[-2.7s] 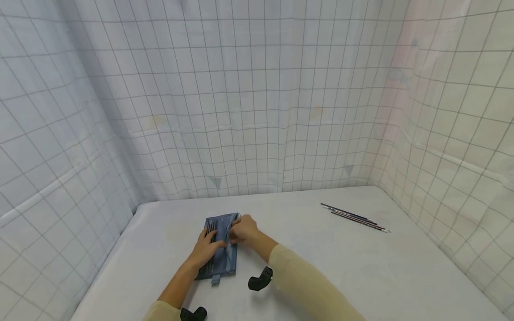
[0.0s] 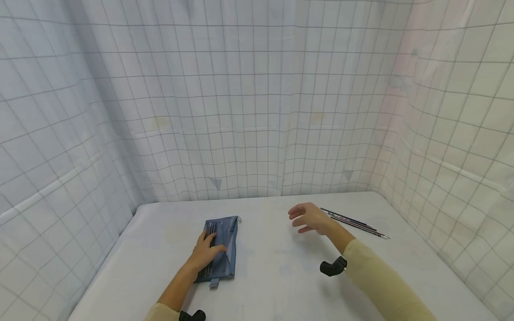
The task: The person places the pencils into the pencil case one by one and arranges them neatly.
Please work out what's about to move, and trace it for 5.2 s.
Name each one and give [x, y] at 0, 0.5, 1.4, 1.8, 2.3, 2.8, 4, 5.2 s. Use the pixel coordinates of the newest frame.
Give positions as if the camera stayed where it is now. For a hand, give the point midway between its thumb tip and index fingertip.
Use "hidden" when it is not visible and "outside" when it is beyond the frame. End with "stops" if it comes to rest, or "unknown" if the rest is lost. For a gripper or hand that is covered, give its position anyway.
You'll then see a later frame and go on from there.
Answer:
black pencil with white tip: [357, 227] [357, 227] [357, 227] [357, 227] [352, 224] [353, 226] [339, 220] [320, 223]
right hand: [282, 219] [303, 213] [338, 217] [342, 221] [343, 224] [341, 225] [328, 221] [305, 220]

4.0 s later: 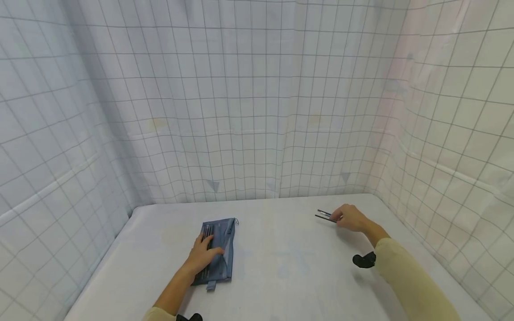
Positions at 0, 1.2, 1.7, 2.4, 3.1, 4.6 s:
black pencil with white tip: [337, 222] [318, 225] [311, 228] [298, 232] [286, 235] [237, 250]
right hand: [325, 222] [302, 222] [295, 225] [283, 228] [269, 227] [225, 235]

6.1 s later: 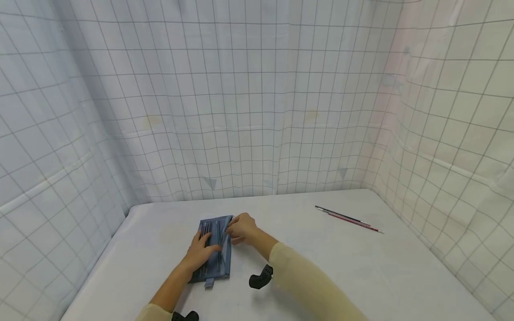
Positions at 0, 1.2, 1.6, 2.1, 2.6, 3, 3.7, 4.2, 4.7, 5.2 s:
right hand: [219, 229] [241, 218] [253, 212] [268, 210] [284, 209] [300, 208] [330, 211] [340, 219] stops

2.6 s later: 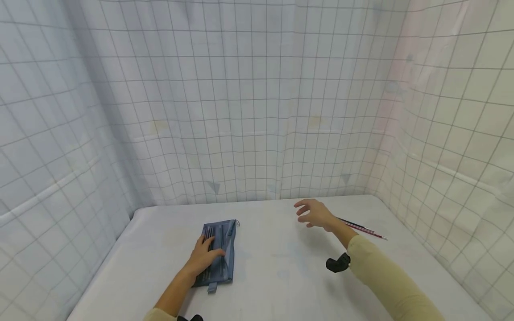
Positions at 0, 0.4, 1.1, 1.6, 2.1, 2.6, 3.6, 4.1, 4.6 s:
red pencil: [359, 229] [359, 229] [359, 229] [359, 229] [350, 224] [352, 225] [350, 225] [339, 227] [326, 227]
right hand: [287, 213] [303, 213] [333, 216] [344, 225] [343, 227] [342, 228] [334, 222] [325, 221] [312, 221]

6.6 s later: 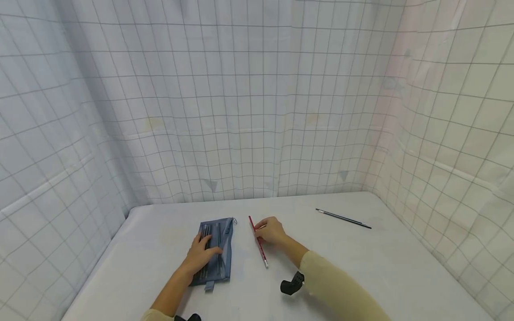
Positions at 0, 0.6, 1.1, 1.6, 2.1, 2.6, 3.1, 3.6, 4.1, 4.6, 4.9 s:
red pencil: [258, 241] [236, 251] [226, 250] [223, 248] [220, 246] stops
right hand: [246, 232] [223, 239] [219, 236] [217, 238] [223, 231] [233, 227] [245, 225] [265, 218] [284, 215] [305, 213] [319, 213]

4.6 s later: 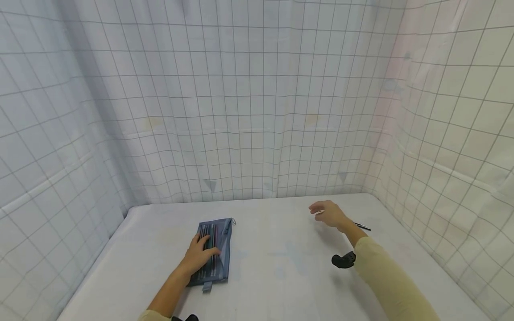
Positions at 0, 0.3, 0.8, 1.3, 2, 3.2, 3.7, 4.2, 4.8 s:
grey striped pencil: [361, 226] [361, 226] [361, 226] [344, 222] [339, 223] [317, 220] [305, 227] [294, 231] [279, 235]
right hand: [304, 213] [318, 213] [336, 219] [337, 223] [334, 222] [306, 214] [289, 218] [280, 222] [266, 227]

